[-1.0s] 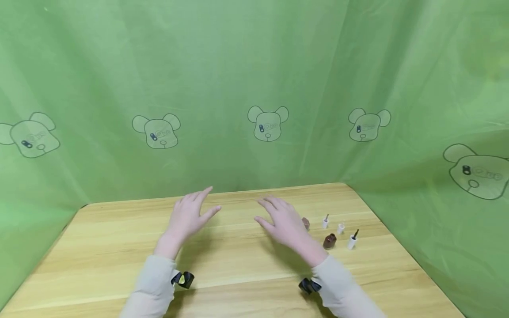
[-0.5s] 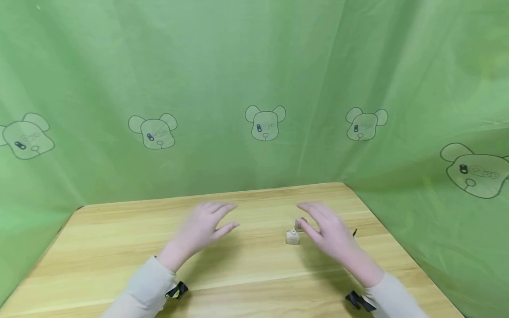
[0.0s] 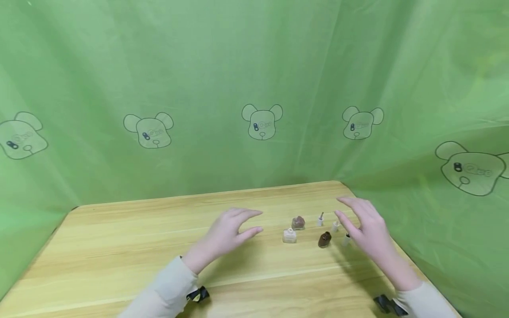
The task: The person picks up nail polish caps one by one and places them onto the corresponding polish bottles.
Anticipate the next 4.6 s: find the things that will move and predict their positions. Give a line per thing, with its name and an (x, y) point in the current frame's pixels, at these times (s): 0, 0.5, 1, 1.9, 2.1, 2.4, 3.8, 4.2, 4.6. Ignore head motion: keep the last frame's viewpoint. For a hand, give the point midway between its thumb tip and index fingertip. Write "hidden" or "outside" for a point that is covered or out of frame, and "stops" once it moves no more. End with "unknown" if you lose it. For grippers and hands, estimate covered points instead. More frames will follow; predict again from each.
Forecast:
left hand: (274, 219) (294, 219) (319, 223) (343, 225) (343, 225) (343, 233) (339, 237) (339, 240) (337, 244)
right hand: (348, 205) (366, 204) (373, 208) (361, 231) (360, 233) (358, 237) (357, 241) stops

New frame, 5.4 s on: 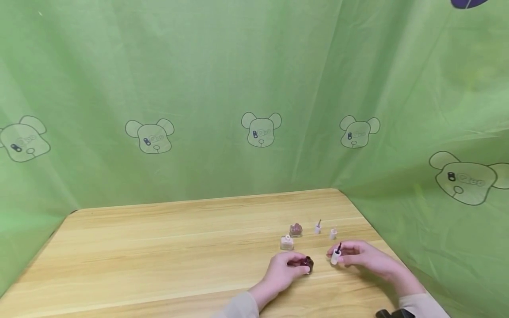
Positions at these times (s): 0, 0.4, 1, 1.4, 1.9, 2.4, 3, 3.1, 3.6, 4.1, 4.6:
dark red nail polish bottle: (307, 264) (293, 265) (271, 261) (257, 260) (238, 256) (225, 247) (212, 237) stops
white cap with dark red brush: (336, 257) (327, 260) (310, 263) (292, 264) (266, 265) (247, 258) (234, 241) (231, 240) (227, 235) stops
left hand: (320, 263) (306, 264) (284, 260) (271, 257) (252, 253) (238, 245) (225, 235) stops
right hand: (346, 254) (338, 258) (320, 262) (303, 263) (277, 265) (257, 256) (244, 240) (242, 239) (237, 232) (240, 234) (242, 235)

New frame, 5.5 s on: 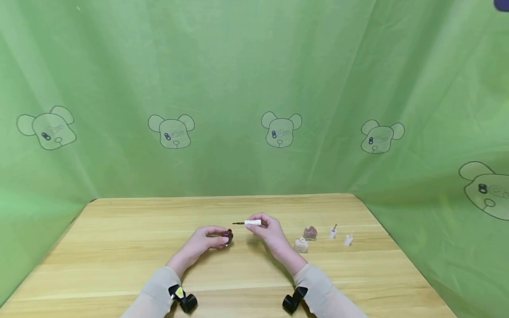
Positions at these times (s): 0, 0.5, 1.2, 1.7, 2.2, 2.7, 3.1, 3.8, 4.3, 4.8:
white cap with dark red brush: (252, 223) (249, 225) (247, 227) (245, 227) (242, 229) (241, 231) stops
right hand: (260, 223) (257, 224) (255, 228) (253, 228) (251, 230) (251, 232) (250, 235) (252, 231) (253, 233) (252, 229)

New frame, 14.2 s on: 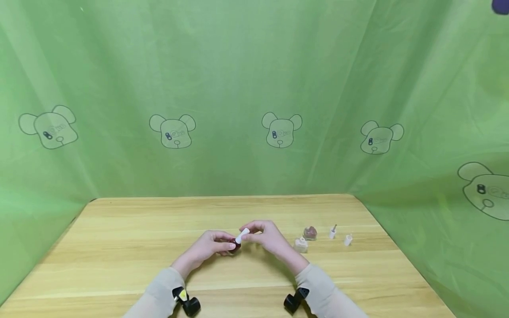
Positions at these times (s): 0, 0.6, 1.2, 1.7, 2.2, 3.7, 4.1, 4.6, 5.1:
dark red nail polish bottle: (235, 246) (235, 247) (235, 246) (235, 246) (235, 246) (189, 213) (179, 210) (176, 210) (177, 213)
white cap with dark red brush: (243, 236) (243, 238) (243, 236) (242, 236) (243, 237) (188, 201) (178, 199) stops
left hand: (249, 242) (250, 243) (250, 242) (250, 242) (249, 242) (202, 209) (192, 207) stops
right hand: (254, 233) (257, 236) (256, 234) (255, 236) (256, 237) (305, 193) (347, 183) (384, 192) (386, 206)

